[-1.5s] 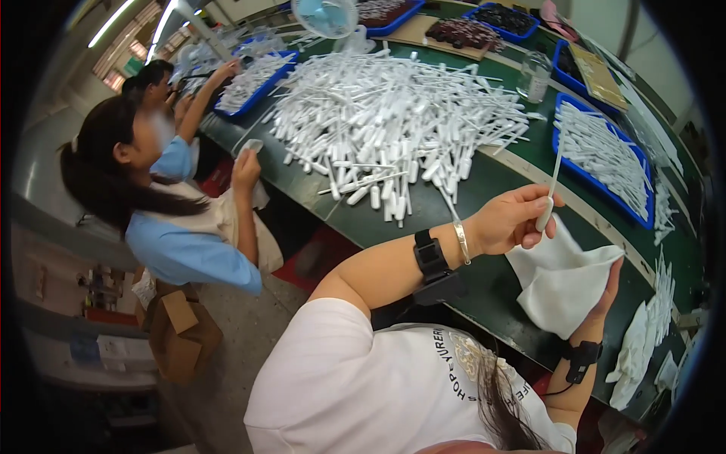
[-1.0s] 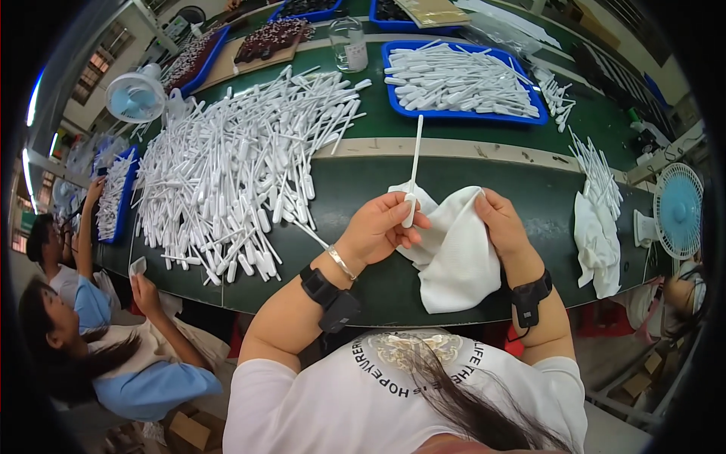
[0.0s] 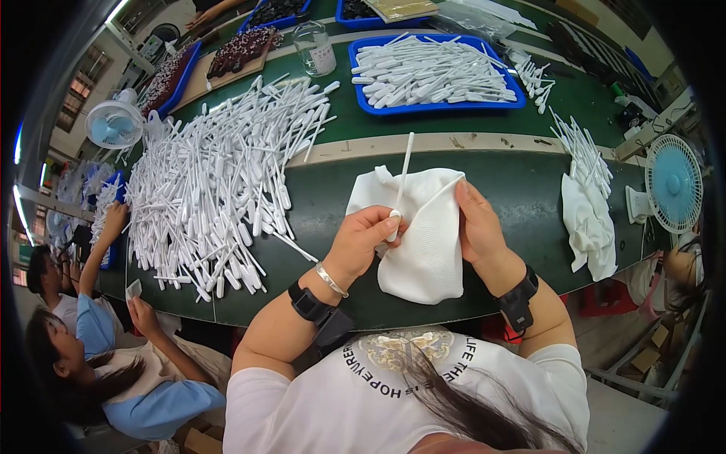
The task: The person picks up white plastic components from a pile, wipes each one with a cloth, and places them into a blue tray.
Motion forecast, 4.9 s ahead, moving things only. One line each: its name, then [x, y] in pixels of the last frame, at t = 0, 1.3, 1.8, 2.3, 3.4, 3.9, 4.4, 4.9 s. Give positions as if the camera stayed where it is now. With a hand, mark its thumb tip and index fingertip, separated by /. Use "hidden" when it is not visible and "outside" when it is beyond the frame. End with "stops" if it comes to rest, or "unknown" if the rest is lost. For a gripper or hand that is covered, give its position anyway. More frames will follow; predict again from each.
white wiping cloth: [422, 238] [426, 254] [440, 204] [441, 214] [414, 257] [408, 257] [418, 281] [417, 279]
white plastic stick component: [402, 187] [453, 208] [422, 220] [422, 224] [433, 202] [417, 188] [404, 214] [415, 230]
left hand: [393, 219]/[402, 224] [418, 234]/[411, 227] [416, 234]/[412, 230] [409, 232]/[411, 240] [406, 227]/[421, 235] [386, 227]/[394, 220] [391, 205]/[397, 213] [398, 221]/[408, 228]
right hand: [460, 183]/[437, 182] [448, 200]/[438, 189] [466, 185]/[456, 173] [477, 182]/[468, 171] [417, 219]/[398, 218] [411, 217]/[404, 218] [417, 234]/[413, 232] [422, 235]/[417, 229]

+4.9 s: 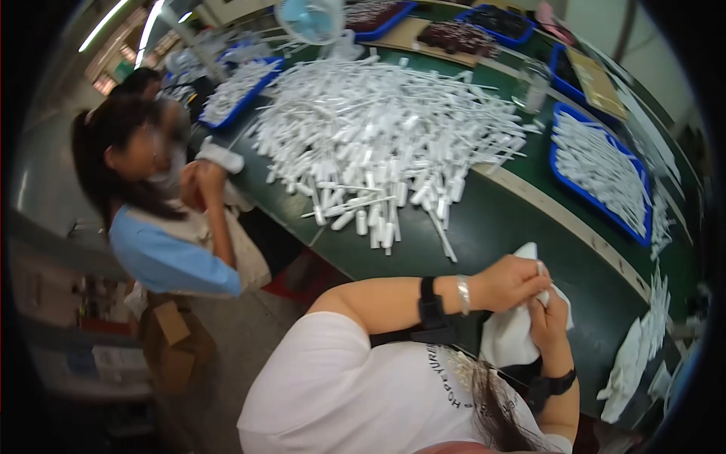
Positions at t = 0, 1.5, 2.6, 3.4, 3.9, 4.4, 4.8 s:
white wiping cloth: [513, 327] [518, 326] [528, 323] [526, 324] [515, 330] [544, 313] [529, 312]
white plastic stick component: [543, 289] [540, 264] [550, 271] [543, 271] [542, 258] [537, 223] [559, 273]
left hand: [545, 276]/[543, 285] [545, 254]/[540, 266] [544, 254]/[537, 257] [543, 245]/[538, 247] [547, 283]/[550, 277] [543, 252]/[540, 262] [542, 298]/[541, 296]
right hand: [541, 296]/[538, 289] [544, 294]/[537, 297] [565, 287]/[557, 297] [545, 291]/[542, 291] [552, 285]/[541, 282] [592, 278]/[581, 272] [549, 285]/[541, 275]

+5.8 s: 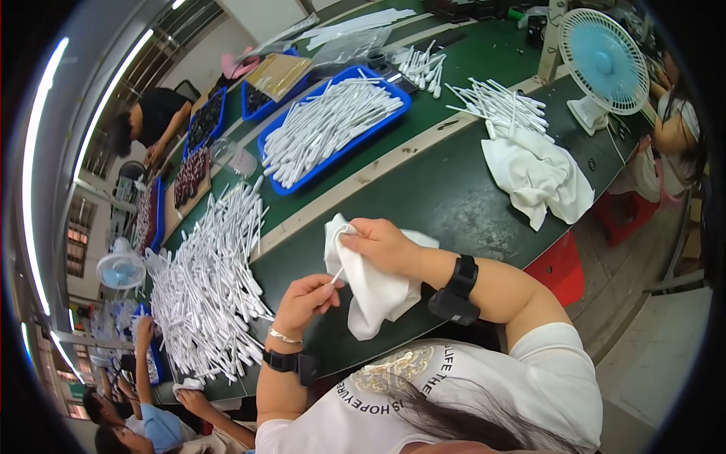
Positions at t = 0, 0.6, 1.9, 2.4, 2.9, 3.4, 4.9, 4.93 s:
white wiping cloth: [374, 284] [366, 270] [366, 265] [362, 274] [365, 269] [366, 300] [350, 279] [351, 293]
white plastic stick component: [337, 276] [330, 123] hidden hidden hidden hidden hidden hidden
white plastic stick component: hidden hidden hidden hidden [240, 315] [301, 252] [355, 287] [354, 287]
left hand: [327, 288]/[338, 286] [332, 125]/[330, 123] [236, 191]/[244, 189] [251, 316]/[248, 310] [246, 321]/[241, 311] [312, 288]/[322, 282] [356, 298]/[361, 289] [356, 298]/[361, 288]
right hand: [345, 235]/[345, 242] [342, 225]/[341, 235] [351, 219]/[345, 222] [362, 252]/[362, 226] [365, 244]/[364, 223] [354, 267]/[343, 259] [348, 250]/[342, 247] [344, 268]/[339, 263]

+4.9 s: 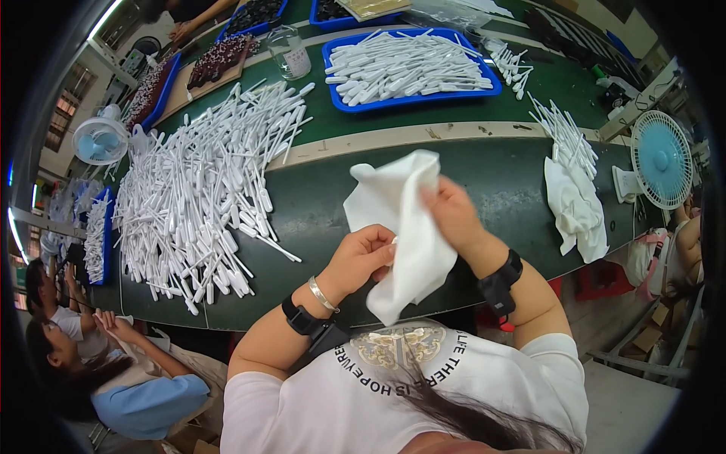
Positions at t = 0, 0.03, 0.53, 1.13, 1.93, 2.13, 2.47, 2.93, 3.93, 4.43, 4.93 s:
white wiping cloth: [406, 229] [401, 245] [418, 212] [417, 246] [400, 280] [393, 269] [402, 271] [399, 261] [412, 228] [411, 229] [406, 236]
white plastic stick component: [396, 239] [396, 240] [392, 241] [446, 164] [383, 213] [339, 214] [363, 226] [333, 216] [341, 207] [397, 226] [351, 100]
left hand: [395, 252]/[400, 244] [393, 252]/[400, 243] [386, 246]/[394, 248] [391, 223]/[395, 222] [378, 218]/[384, 224] [344, 211]/[353, 216] [367, 223]/[375, 230] [326, 210]/[339, 209] [357, 222]/[368, 221] [388, 241]/[392, 239] [352, 120]/[348, 115]
right hand: [421, 198]/[409, 192] [407, 215]/[397, 207] [454, 169]/[439, 168] [429, 193]/[416, 192] [396, 233]/[391, 228] [390, 235]/[391, 228] [384, 242]/[389, 237] [398, 208]/[385, 219] [438, 170]/[422, 170] [426, 183]/[414, 183] [418, 175]/[406, 182]

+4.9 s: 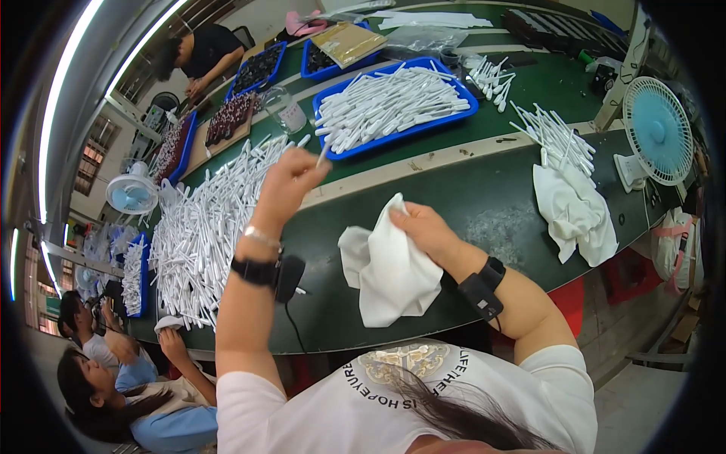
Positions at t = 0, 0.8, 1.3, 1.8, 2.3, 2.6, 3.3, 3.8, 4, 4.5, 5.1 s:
white wiping cloth: [390, 267] [388, 269] [398, 269] [399, 266] [384, 282] [391, 288] [389, 289] [373, 287] [386, 286] [368, 259] [378, 259]
white plastic stick component: hidden hidden [218, 329] [213, 330] [282, 266] [328, 236] [334, 238] [349, 241] [364, 237] hidden hidden
left hand: [325, 172]/[324, 168] [330, 106]/[341, 105] [221, 329]/[216, 329] [218, 340]/[219, 335] [292, 296]/[299, 288] [342, 269]/[354, 264] [342, 263]/[351, 269] [358, 268]/[368, 271] [372, 271]/[378, 274] [382, 287]/[386, 267] [374, 282]/[385, 268]
right hand: [394, 210]/[386, 218] [393, 216]/[397, 223] [398, 224]/[405, 206] [398, 221]/[406, 206] [394, 246]/[391, 247] [386, 248]/[377, 250] [401, 290]/[394, 280] [398, 232]/[392, 237] [376, 254]/[377, 251] [385, 238]/[378, 222] [413, 224]/[404, 210]

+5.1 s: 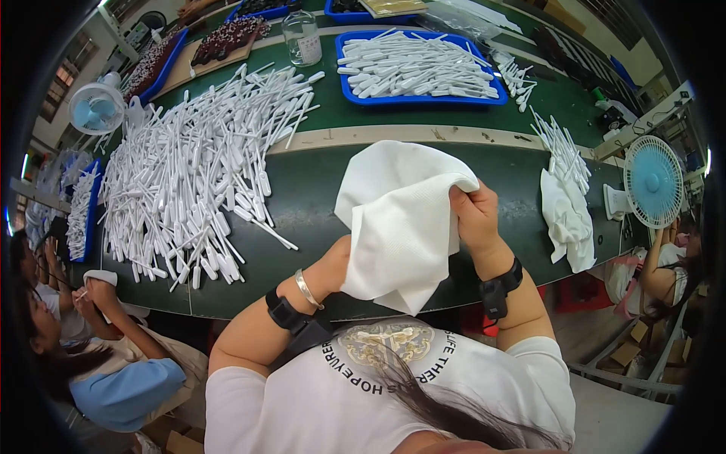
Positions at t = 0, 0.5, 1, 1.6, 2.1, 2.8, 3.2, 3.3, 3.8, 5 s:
white wiping cloth: [399, 221] [404, 205] [383, 254] [389, 254] [390, 252] [393, 253] [378, 270] [384, 272] [420, 236] [409, 225]
white plastic stick component: hidden [384, 186] [360, 211] [328, 213] [320, 209] [320, 211] [344, 221] [344, 226] [386, 197] hidden
left hand: [387, 246]/[397, 232] [371, 227]/[385, 225] [366, 220]/[374, 217] [316, 202]/[331, 210] [306, 199]/[318, 205] [292, 194]/[307, 205] [342, 211]/[348, 224] [338, 213]/[345, 224] [379, 204]/[382, 207] [219, 239]/[222, 234]
right hand: [449, 191]/[439, 175] [445, 185]/[425, 174] [394, 229]/[389, 223] [395, 224]/[384, 225] [396, 219]/[389, 217] [401, 221]/[395, 218] [374, 243]/[372, 235] [380, 238]/[376, 234] [438, 178]/[432, 184] [432, 169]/[415, 172]

